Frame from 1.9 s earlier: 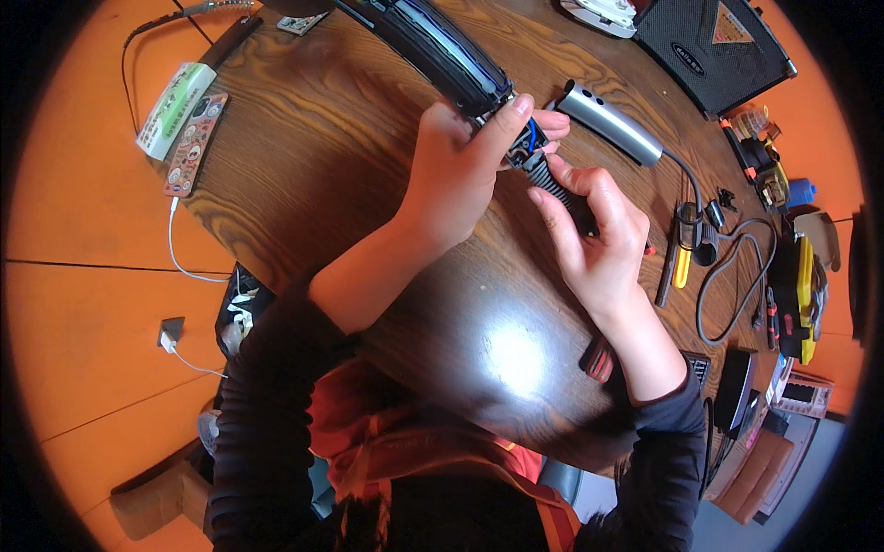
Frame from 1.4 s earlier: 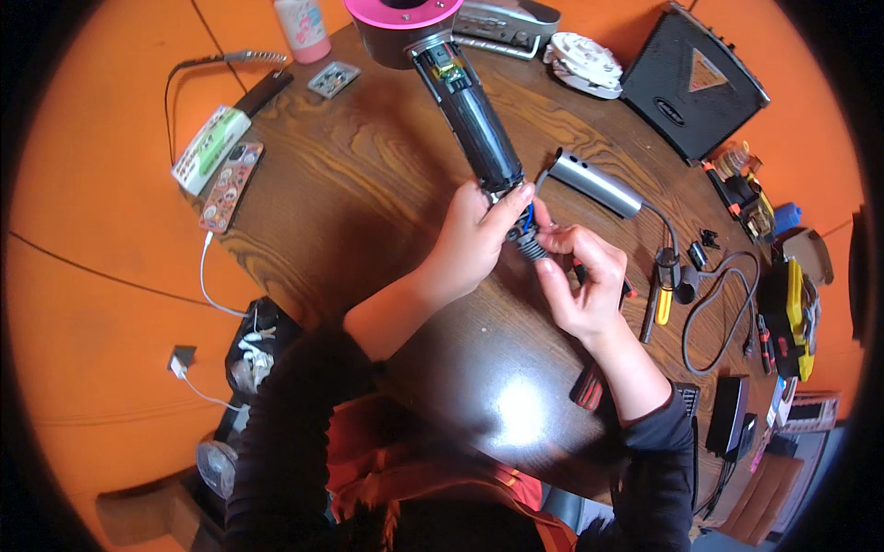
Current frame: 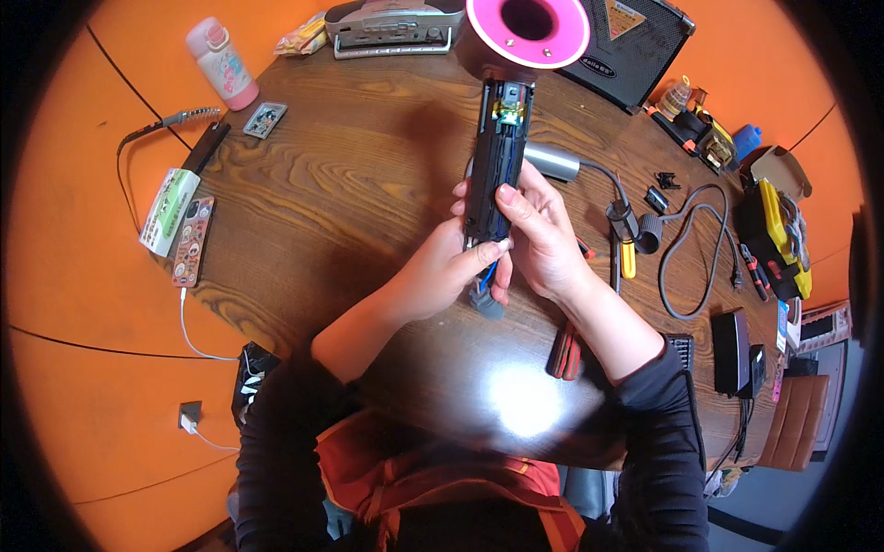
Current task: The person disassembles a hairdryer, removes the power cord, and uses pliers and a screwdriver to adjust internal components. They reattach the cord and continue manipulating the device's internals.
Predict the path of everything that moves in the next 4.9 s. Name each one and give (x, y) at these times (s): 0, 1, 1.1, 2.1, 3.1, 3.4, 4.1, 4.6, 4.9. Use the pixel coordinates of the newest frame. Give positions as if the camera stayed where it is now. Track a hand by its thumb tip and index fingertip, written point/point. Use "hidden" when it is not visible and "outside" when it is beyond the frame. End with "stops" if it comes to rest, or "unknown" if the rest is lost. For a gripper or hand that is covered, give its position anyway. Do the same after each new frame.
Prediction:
hairdryer with pink ring: (500, 149) (525, 166) (520, 162) (519, 161) (518, 157) (515, 155) (491, 146) (455, 147) (449, 145)
left hand: (504, 244)/(506, 248) (515, 264)/(513, 263) (513, 254)/(509, 261) (509, 254)/(514, 234) (510, 246)/(507, 247) (511, 245)/(506, 245) (498, 234)/(494, 239) (483, 227)/(483, 238) (482, 230)/(478, 236)
right hand: (501, 187)/(479, 153) (539, 169)/(509, 160) (531, 167)/(505, 157) (502, 186)/(498, 151) (536, 128)/(505, 133) (532, 127)/(506, 130) (621, 125)/(600, 107) (729, 199)/(720, 172) (698, 192)/(691, 180)

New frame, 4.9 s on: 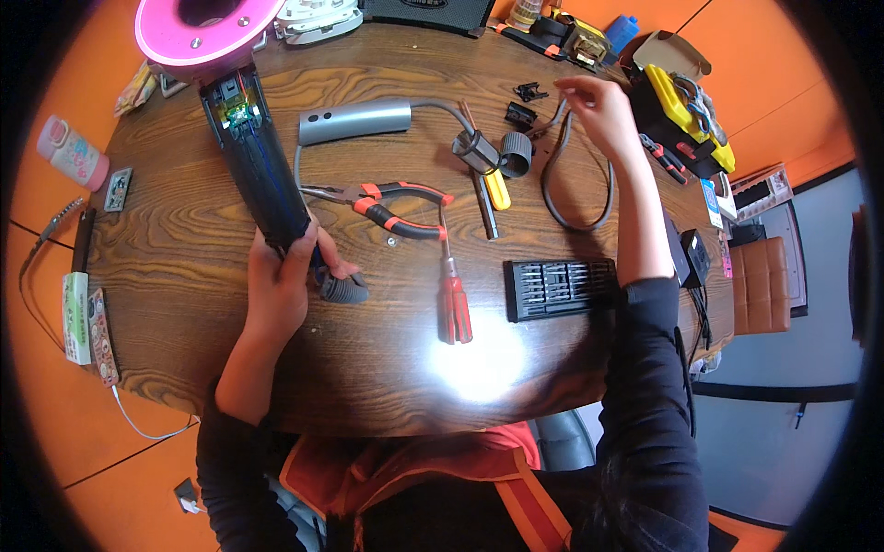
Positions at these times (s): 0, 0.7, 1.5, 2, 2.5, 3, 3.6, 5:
hairdryer with pink ring: (250, 152) (244, 150) (290, 132) (316, 132) (326, 132) (324, 131) (318, 130) (307, 129)
black plastic switch cover: (521, 115) (521, 115) (406, 82) (279, 91) (290, 104) (276, 104) (273, 109) (271, 110)
left hand: (312, 224)/(314, 230) (306, 219)/(312, 228) (333, 227)/(334, 217) (346, 233)/(348, 214) (348, 243)/(351, 212) (349, 244)/(353, 205) (346, 239)/(354, 204) (338, 233)/(339, 203)
right hand: (570, 94)/(557, 84) (542, 105)/(529, 80) (437, 72)/(401, 33) (318, 86)/(312, 56) (315, 93)/(333, 41) (293, 103)/(314, 52) (293, 108)/(313, 55) (297, 110)/(314, 114)

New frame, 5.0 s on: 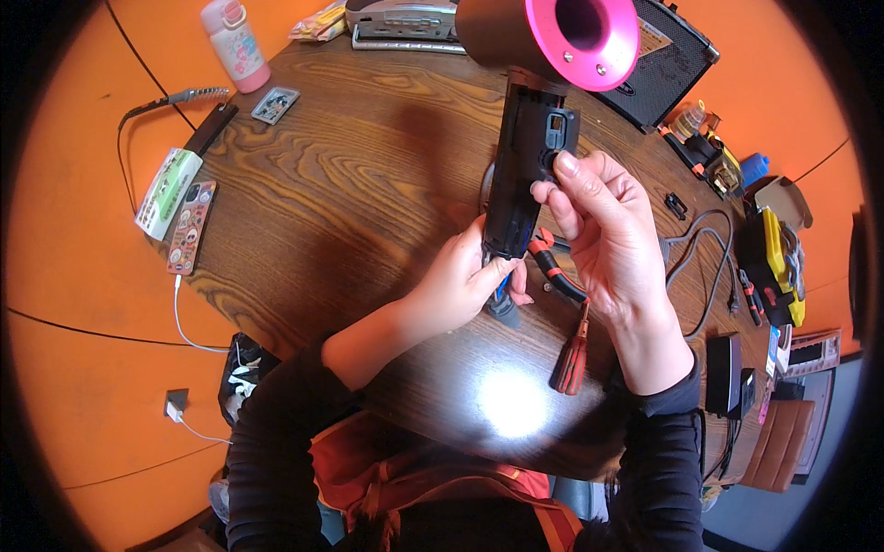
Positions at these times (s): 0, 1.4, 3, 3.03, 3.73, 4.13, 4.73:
hairdryer with pink ring: (525, 159) (532, 169) (568, 179) (566, 180) (545, 172) (536, 164) (546, 169)
black plastic switch cover: (555, 142) (552, 143) (593, 149) (589, 147) (564, 142) (552, 122) (565, 131)
left hand: (514, 259)/(524, 234) (520, 268)/(535, 243) (517, 282)/(533, 264) (517, 282)/(534, 265) (530, 279)/(531, 270) (532, 271)/(528, 267) (529, 279)/(529, 266)
right hand: (575, 156)/(578, 164) (536, 189)/(569, 102) (593, 170)/(552, 121) (591, 169)/(554, 121) (541, 176)/(535, 129) (587, 127)/(523, 111) (560, 142)/(530, 131)

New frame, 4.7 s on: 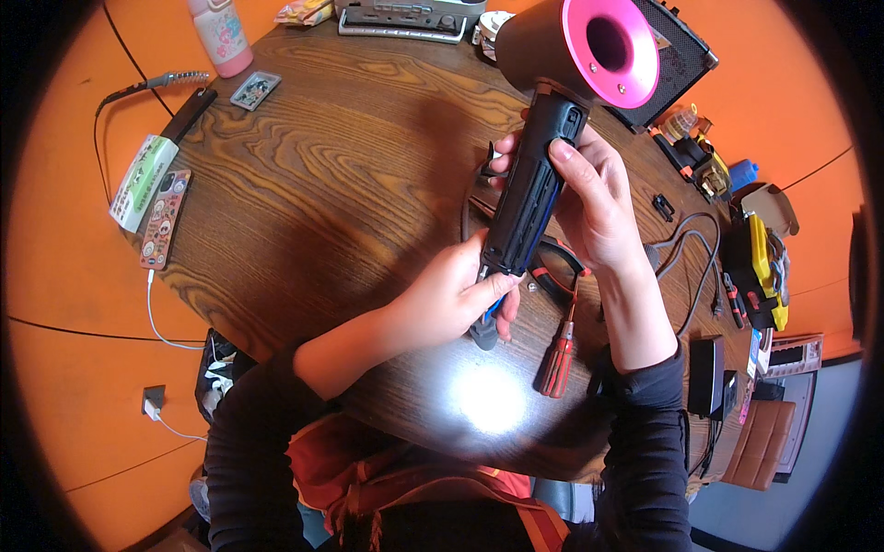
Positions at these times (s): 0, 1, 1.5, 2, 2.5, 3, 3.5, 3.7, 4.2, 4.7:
hairdryer with pink ring: (539, 166) (536, 164) (522, 158) (511, 155) (513, 144) (509, 146) (502, 137) (490, 132) (485, 129) (509, 143)
black plastic switch cover: (561, 127) (557, 126) (537, 119) (523, 113) (528, 101) (522, 101) (518, 92) (500, 86) (492, 80) (523, 100)
left hand: (516, 279)/(515, 265) (519, 271)/(513, 268) (508, 266)/(512, 258) (512, 257)/(510, 261) (505, 258)/(512, 241) (510, 259)/(518, 248) (502, 240)/(511, 233) (500, 235)/(510, 223) (500, 228)/(504, 226) (509, 251)/(511, 240)
right hand: (557, 138)/(524, 124) (529, 172)/(523, 112) (506, 202)/(511, 125) (496, 235)/(499, 120) (504, 191)/(508, 104) (505, 184)/(507, 107) (487, 218)/(515, 102) (481, 229)/(503, 104) (515, 176)/(500, 105) (521, 193)/(501, 111)

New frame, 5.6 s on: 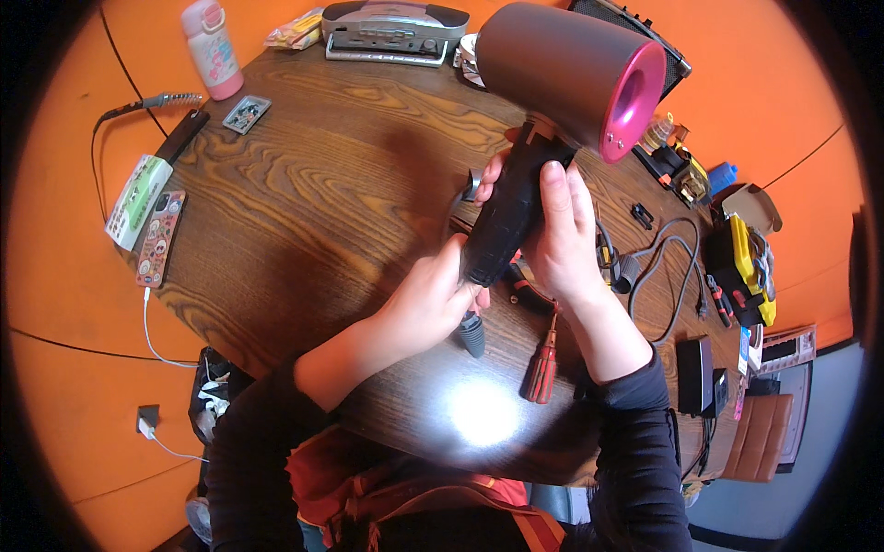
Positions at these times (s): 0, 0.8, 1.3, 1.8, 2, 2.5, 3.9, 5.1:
hairdryer with pink ring: (522, 186) (511, 180) (514, 186) (509, 180) (508, 181) (523, 192) (416, 212) (439, 236)
black plastic switch cover: (551, 155) (531, 143) (538, 151) (527, 141) (523, 142) (536, 149) (411, 168) hidden
red and black needle-nose pliers: (519, 273) (519, 273) (519, 273) (519, 273) (519, 273) (519, 273) (519, 273) (500, 221)
left hand: (474, 277)/(484, 251) (497, 282)/(494, 278) (499, 288)/(497, 281) (494, 287)/(500, 272) (497, 290)/(503, 277) (484, 295)/(490, 312) (417, 175)/(429, 199) (469, 217)/(458, 218)
right hand: (556, 160)/(509, 133) (543, 156)/(504, 122) (531, 169)/(506, 139) (548, 150)/(503, 127) (536, 156)/(503, 138) (581, 159)/(517, 125) (558, 273)/(569, 250) (535, 247)/(528, 197)

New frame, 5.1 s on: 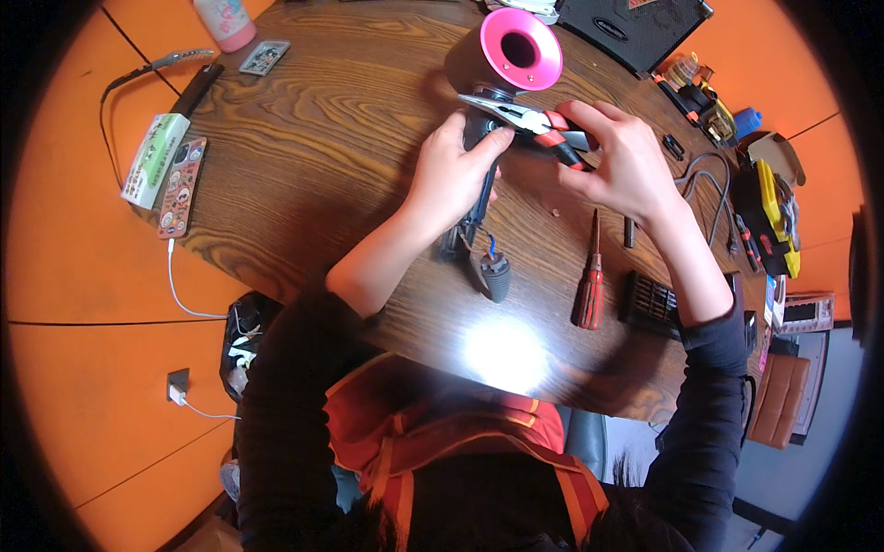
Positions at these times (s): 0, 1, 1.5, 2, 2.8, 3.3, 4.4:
hairdryer with pink ring: (479, 152) (496, 148) (493, 146) (489, 145) (493, 149) (504, 159) (479, 126)
black plastic switch cover: hidden (502, 109) (499, 104) (493, 107) (500, 113) (520, 126) (483, 87)
red and black needle-nose pliers: (547, 127) (584, 152) (581, 168) (563, 175) (568, 176) (574, 164) (586, 150)
left hand: (510, 131)/(497, 134) (505, 117)/(513, 148) (500, 111)/(512, 144) (460, 97)/(513, 134) (473, 103)/(506, 146) (521, 139)/(518, 149) (480, 96)/(489, 122)
right hand: (577, 162)/(568, 112) (591, 187)/(597, 138) (571, 201)/(586, 155) (562, 212)/(573, 169) (569, 212)/(578, 170) (572, 201)/(584, 157) (572, 190)/(609, 148)

